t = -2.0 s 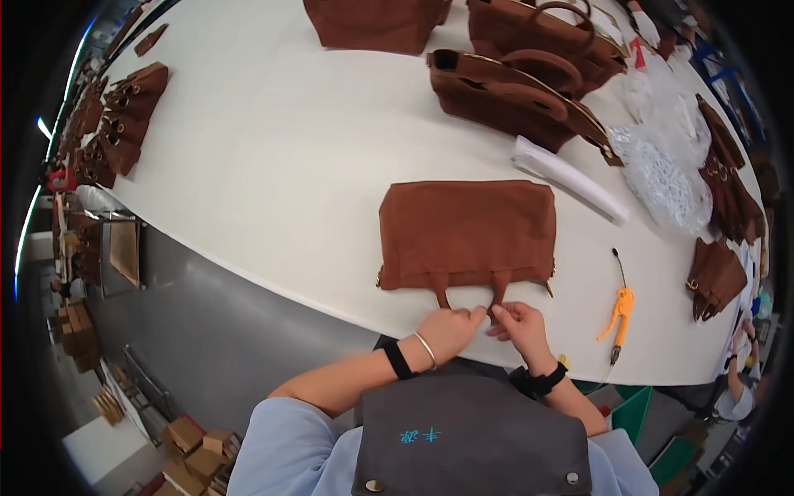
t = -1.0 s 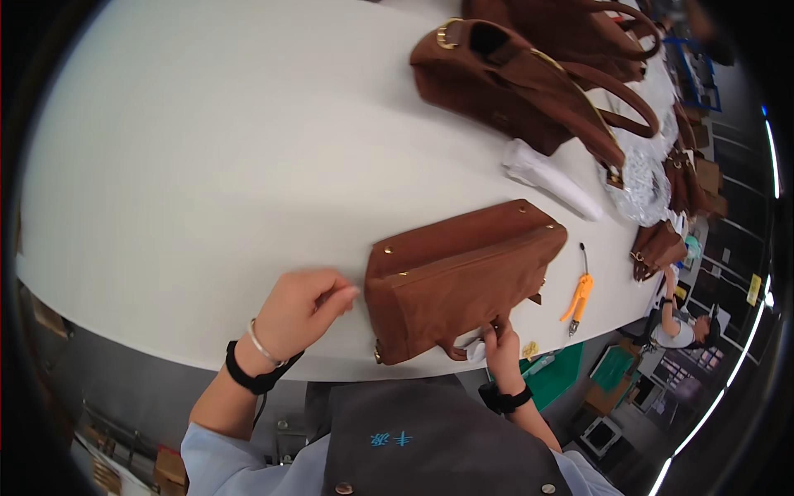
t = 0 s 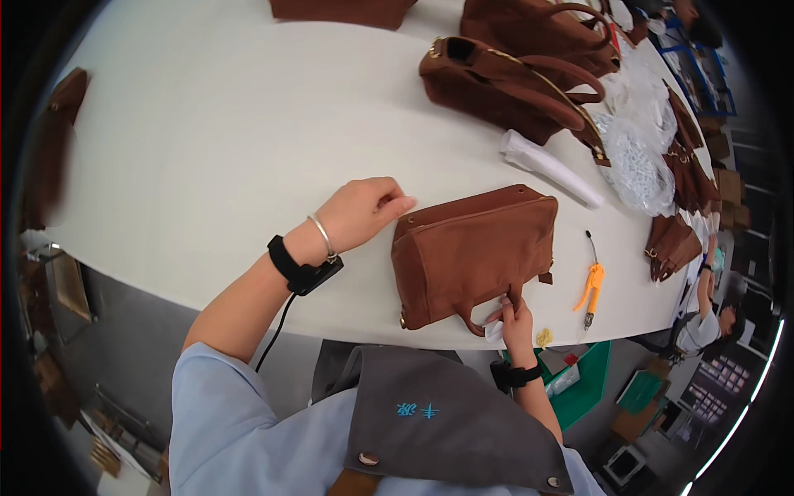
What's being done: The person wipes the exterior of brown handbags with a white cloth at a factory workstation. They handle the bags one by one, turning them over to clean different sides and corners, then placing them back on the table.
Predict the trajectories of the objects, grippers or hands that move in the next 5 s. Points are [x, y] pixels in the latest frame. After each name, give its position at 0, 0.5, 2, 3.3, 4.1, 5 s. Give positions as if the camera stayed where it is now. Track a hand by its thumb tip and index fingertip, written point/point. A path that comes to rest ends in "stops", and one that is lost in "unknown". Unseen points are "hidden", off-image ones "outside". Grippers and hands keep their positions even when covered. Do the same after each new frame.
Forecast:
brown handbag with white tag: [473, 255] [458, 258] [332, 282] [347, 300] [488, 299] [664, 315]
left hand: [413, 208]/[397, 220] [399, 325]/[405, 304] [402, 312]/[400, 303] [403, 310]/[421, 306] [440, 238]/[432, 212] [645, 273]/[637, 263]
right hand: [506, 300]/[500, 301] [496, 299]/[489, 308] [423, 216]/[437, 209] [389, 221]/[416, 225] [473, 325]/[481, 327] [619, 329]/[615, 327]

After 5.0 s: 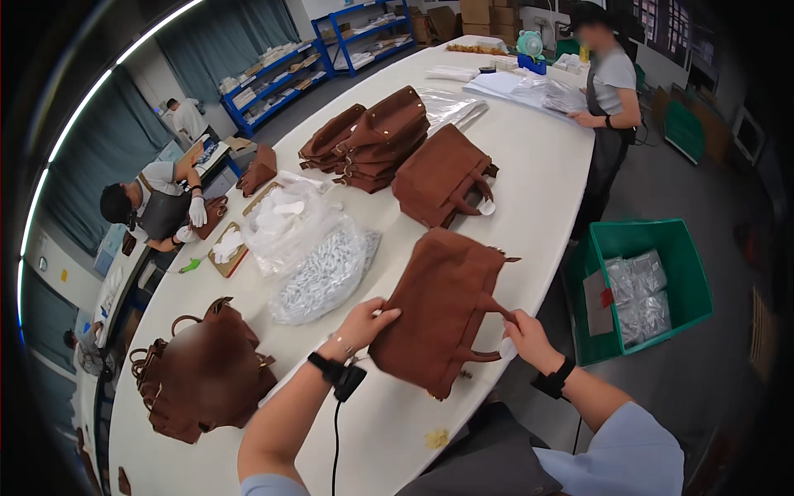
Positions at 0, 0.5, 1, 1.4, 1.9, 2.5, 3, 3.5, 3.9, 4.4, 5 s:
brown handbag with white tag: [437, 309] [532, 224] [559, 187] [537, 169] [539, 179] [539, 179] [539, 179] [539, 179] [539, 179] hidden hidden
left hand: [399, 311]/[396, 313] [508, 221]/[502, 227] [513, 208]/[512, 202] [413, 316]/[415, 320] [376, 447]/[384, 443] outside outside outside outside outside unknown
right hand: [507, 323]/[508, 323] [572, 267]/[571, 272] [601, 216]/[600, 220] [583, 178]/[584, 194] [552, 192]/[557, 199] [320, 359]/[320, 355] [236, 447]/[238, 443] [223, 444]/[221, 434] [216, 439]/[217, 426] [202, 386]/[200, 371] [155, 465]/[147, 453]

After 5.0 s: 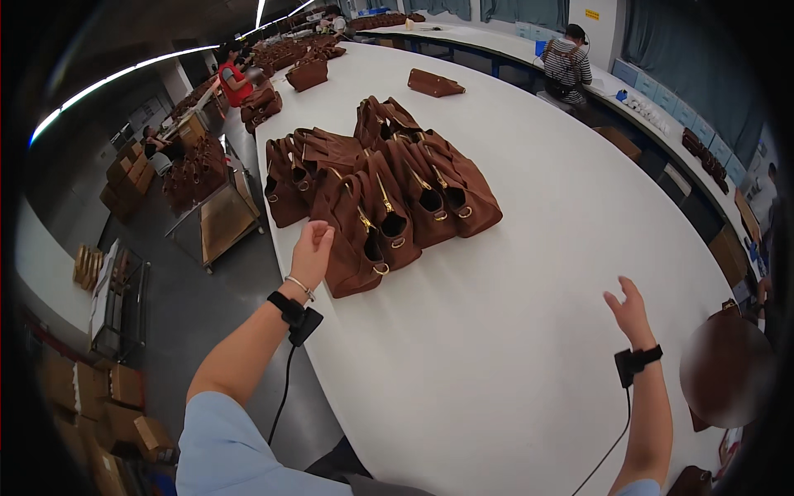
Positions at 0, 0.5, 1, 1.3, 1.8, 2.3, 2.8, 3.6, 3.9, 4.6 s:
bunch of brown handbags: [407, 213] [379, 216] [462, 283] [566, 434] [577, 465] [578, 477] stops
bunch of brown handbags: [329, 159] [329, 159] [329, 159] [329, 159] [329, 159] [329, 159] [328, 160] [328, 157] [393, 219] [493, 392]
left hand: [330, 233]/[326, 228] [363, 168]/[379, 174] [505, 275]/[522, 259] [601, 469]/[622, 431] outside/[611, 488] [254, 157]/[255, 158] [285, 143]/[290, 144] [329, 147]/[342, 138] [396, 215]/[415, 193] [455, 439]/[484, 392]
right hand: [607, 296]/[621, 278] [397, 163]/[421, 158] [526, 252]/[537, 240] [631, 428]/[645, 405] [652, 466]/[669, 450] [446, 183]/[465, 157] [389, 124]/[409, 103] [357, 152]/[360, 131] [442, 212]/[449, 175] [606, 322]/[639, 285]

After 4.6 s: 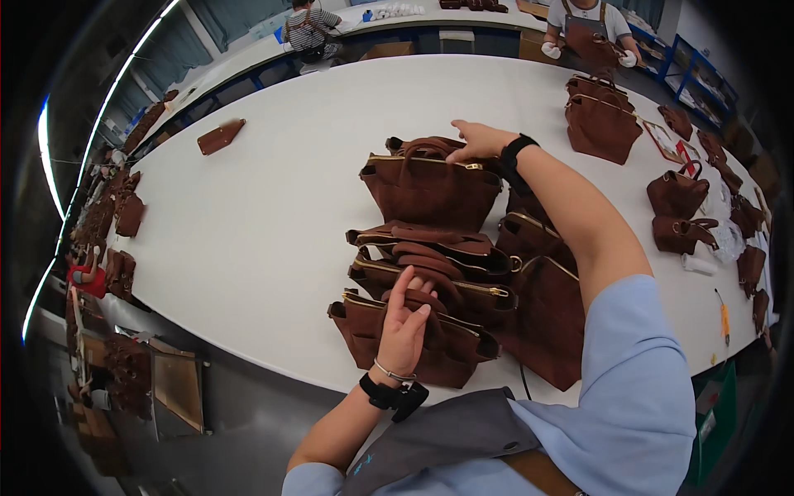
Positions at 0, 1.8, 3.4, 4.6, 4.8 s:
bunch of brown handbags: [424, 267] [444, 262] stops
brown handbag with gold zipper: hidden [680, 323] [707, 331] [693, 331] [677, 327]
left hand: [427, 308]/[410, 266] [674, 320]/[671, 315] [703, 336]/[693, 326] [688, 342]/[677, 326] [669, 341]/[660, 325]
right hand: [450, 162]/[453, 123] [688, 319]/[695, 303] [768, 303]/[770, 303] [758, 316]/[761, 315] [732, 348]/[735, 347]

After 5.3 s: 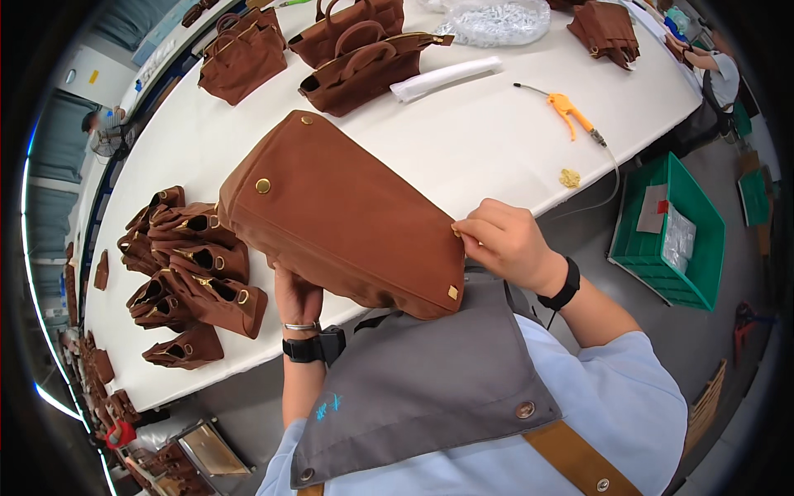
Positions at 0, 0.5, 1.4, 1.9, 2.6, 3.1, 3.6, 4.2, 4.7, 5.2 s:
brown handbag with gold zipper: [344, 216] [330, 223] [343, 226] [336, 223] [368, 233] [362, 237] [370, 208] [379, 202] [380, 214] [388, 216]
left hand: [276, 261]/[290, 238] [268, 269]/[281, 250] [279, 268]/[293, 251] [275, 255]/[286, 241] [382, 247]/[381, 225] [351, 246]/[341, 240] [326, 213]/[305, 193] [327, 255]/[334, 251] [317, 236]/[346, 235] [317, 234]/[338, 232]
right hand: [466, 234]/[467, 231] [498, 254]/[493, 247] [455, 259]/[451, 257] [564, 171]/[564, 175] [419, 193]/[417, 193] [362, 189]/[345, 169] [367, 190]/[354, 163] [330, 236]/[328, 231] [345, 241]/[345, 229] [378, 211]/[393, 203]

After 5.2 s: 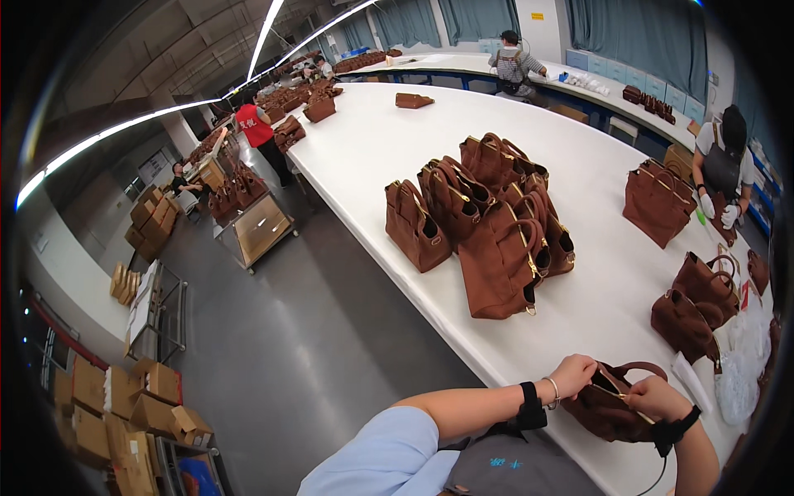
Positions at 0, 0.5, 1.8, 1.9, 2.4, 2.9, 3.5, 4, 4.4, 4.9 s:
brown handbag with gold zipper: [610, 402] [615, 407] [637, 210] [638, 219] [642, 232] stops
brown handbag with gold zipper: [499, 264] [499, 264] [499, 264] [498, 258] [491, 275] [565, 362] [573, 388] [573, 389] [575, 384] [551, 360]
left hand: [599, 360]/[598, 373] [601, 364]/[587, 379] [517, 255]/[514, 246] [531, 250]/[524, 240] [488, 229]/[494, 230] [583, 330]/[589, 332] [543, 377]/[545, 371] [551, 374]/[557, 363] [545, 356]/[554, 343] [506, 342]/[510, 331]
right hand: [629, 399]/[633, 405] [690, 436]/[690, 443] [656, 185]/[654, 179] [656, 205]/[657, 199] [652, 254]/[651, 228] [630, 346]/[632, 330] [589, 401]/[578, 384] [561, 379]/[571, 373] [605, 382]/[610, 388] [634, 396]/[641, 384]

